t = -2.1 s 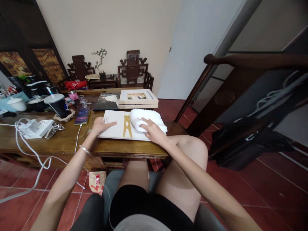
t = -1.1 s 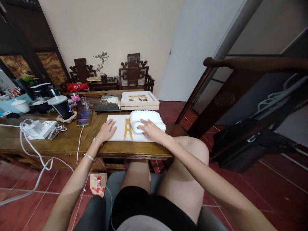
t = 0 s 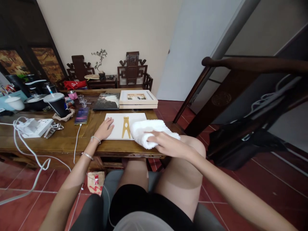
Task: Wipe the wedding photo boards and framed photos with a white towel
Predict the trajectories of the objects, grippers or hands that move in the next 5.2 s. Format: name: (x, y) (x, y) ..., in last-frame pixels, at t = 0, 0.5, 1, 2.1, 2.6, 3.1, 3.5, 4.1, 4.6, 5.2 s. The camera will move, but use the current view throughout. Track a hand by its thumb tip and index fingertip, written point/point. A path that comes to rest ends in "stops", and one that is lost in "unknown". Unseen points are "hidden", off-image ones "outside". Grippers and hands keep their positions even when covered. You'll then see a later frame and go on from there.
white towel: (150, 132) (140, 110) (149, 134) (132, 116) (130, 132) (127, 122) (129, 124) (125, 128) (116, 110) (146, 120)
right hand: (158, 144)/(149, 147) (142, 115)/(135, 116) (157, 149)/(145, 150) (126, 125)/(121, 122) (127, 147)/(119, 143) (123, 134)/(116, 131) (125, 133)/(119, 131) (123, 139)/(117, 139) (107, 118)/(107, 114) (144, 131)/(140, 132)

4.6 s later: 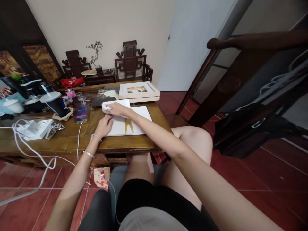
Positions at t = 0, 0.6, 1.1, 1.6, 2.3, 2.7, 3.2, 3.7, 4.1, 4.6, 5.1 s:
white towel: (116, 106) (148, 114) (145, 110) (150, 120) (145, 110) (147, 118) (147, 119) (142, 106) (149, 120) (137, 107) (134, 127)
right hand: (107, 114)/(107, 110) (147, 126)/(142, 126) (139, 118)/(137, 120) (145, 127)/(148, 130) (139, 116)/(139, 119) (159, 128)/(147, 130) (152, 130)/(139, 131) (144, 113)/(136, 115) (157, 130)/(147, 135) (135, 116)/(128, 115) (140, 142)/(128, 145)

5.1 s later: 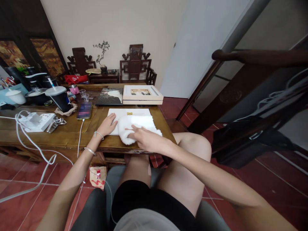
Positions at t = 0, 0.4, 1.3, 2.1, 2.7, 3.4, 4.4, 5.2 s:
white towel: (137, 128) (133, 110) (122, 115) (118, 105) (152, 114) (146, 106) (146, 105) (141, 110)
left hand: (117, 121)/(117, 116) (117, 121)/(117, 116) (105, 110)/(110, 107) (120, 122)/(118, 117) stops
right hand: (142, 143)/(129, 144) (131, 119)/(123, 119) (119, 126)/(112, 125) (110, 115)/(111, 111) (155, 123)/(145, 125) (148, 111)/(138, 111) (148, 111)/(138, 112) (136, 118)/(129, 116)

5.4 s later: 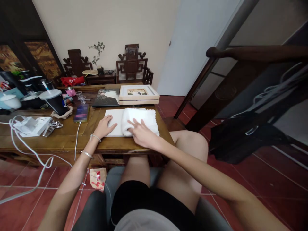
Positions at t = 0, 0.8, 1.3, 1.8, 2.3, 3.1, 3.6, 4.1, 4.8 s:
white towel: (139, 121) (133, 118) (127, 111) (130, 129) (123, 114) (118, 107) (140, 107) (148, 123) (149, 125)
left hand: (117, 124)/(114, 118) (114, 123)/(114, 117) (113, 122)/(115, 117) (112, 123)/(115, 117) (106, 115)/(109, 110) (114, 124)/(115, 119) stops
right hand: (136, 134)/(128, 131) (128, 131)/(121, 128) (124, 122)/(118, 120) (127, 142)/(119, 140) (115, 125)/(111, 122) (107, 117)/(108, 113) (136, 111)/(131, 112) (154, 134)/(145, 135) (157, 134)/(149, 138)

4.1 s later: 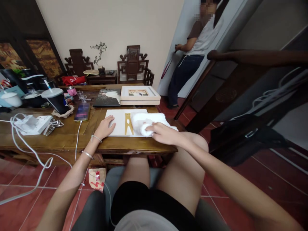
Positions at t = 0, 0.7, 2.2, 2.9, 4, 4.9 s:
white towel: (150, 123) (151, 125) (145, 113) (135, 111) (133, 127) (129, 122)
left hand: (115, 124)/(116, 119) (116, 124)/(116, 119) (115, 124)/(116, 119) (116, 124)/(116, 119) (115, 124)/(116, 119) (109, 114)/(112, 112)
right hand: (156, 135)/(146, 136) (159, 135)/(151, 138) (141, 124)/(132, 121) (129, 118)/(123, 117) (127, 142)/(122, 139) (128, 133)/(123, 136)

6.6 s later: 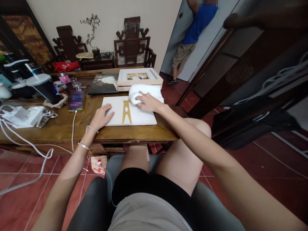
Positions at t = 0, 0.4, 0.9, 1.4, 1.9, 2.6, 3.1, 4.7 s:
white towel: (145, 94) (151, 117) (143, 92) (150, 113) (146, 98) (142, 95) (137, 117) (124, 112)
right hand: (138, 104)/(135, 104) (150, 129)/(152, 133) (136, 97)/(135, 98) (147, 124)/(148, 128) (137, 109)/(135, 108) (129, 102)/(128, 103) (134, 133)/(127, 134) (115, 125)/(114, 126)

